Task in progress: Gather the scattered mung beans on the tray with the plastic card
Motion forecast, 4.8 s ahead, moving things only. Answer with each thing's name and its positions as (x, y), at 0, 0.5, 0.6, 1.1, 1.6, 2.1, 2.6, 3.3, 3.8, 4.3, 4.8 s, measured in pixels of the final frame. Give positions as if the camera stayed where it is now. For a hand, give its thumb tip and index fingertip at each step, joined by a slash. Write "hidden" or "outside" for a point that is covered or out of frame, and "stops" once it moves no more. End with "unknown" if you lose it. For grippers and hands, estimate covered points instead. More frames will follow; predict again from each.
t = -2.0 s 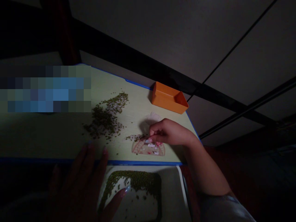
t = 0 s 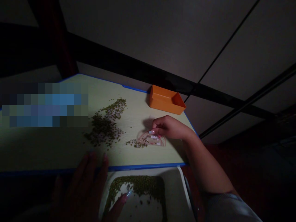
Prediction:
pink translucent plastic protractor: (151, 139) (153, 134) (152, 136) (154, 138) (153, 138) (158, 135) (160, 138) (163, 143) (164, 145) (164, 154) (158, 156)
right hand: (152, 132)/(157, 134) (154, 128)/(158, 130) (153, 131)/(158, 133) (156, 132)/(159, 134) (154, 132)/(158, 134) (158, 128)/(162, 130) (164, 133)/(164, 135) (162, 139)/(167, 139) (162, 140)/(166, 141) (162, 148)/(167, 147) (158, 151)/(165, 150)

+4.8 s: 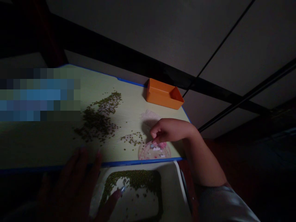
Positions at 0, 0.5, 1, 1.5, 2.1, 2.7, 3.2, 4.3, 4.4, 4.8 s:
pink translucent plastic protractor: (154, 152) (154, 147) (162, 142) (160, 143) (159, 138) (158, 140) (158, 143) (157, 146) (158, 146) (155, 148)
right hand: (154, 146)/(161, 145) (154, 144)/(162, 143) (162, 137)/(166, 139) (159, 139)/(165, 140) (159, 132)/(163, 134) (158, 137)/(164, 137) (158, 137)/(164, 138) (157, 141)/(162, 142) (157, 141)/(162, 142) (154, 143)/(160, 144)

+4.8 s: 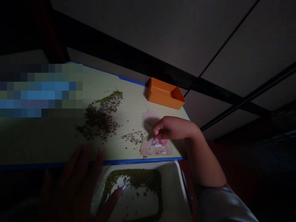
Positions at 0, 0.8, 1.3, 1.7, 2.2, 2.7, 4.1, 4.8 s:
pink translucent plastic protractor: (156, 147) (154, 145) (151, 151) (152, 142) (143, 153) (153, 141) (150, 141) (147, 143)
right hand: (155, 142)/(161, 143) (153, 139)/(159, 140) (151, 144)/(159, 145) (152, 136)/(158, 137) (141, 149)/(152, 148) (154, 133)/(159, 136) (151, 135)/(157, 137) (149, 136)/(154, 139)

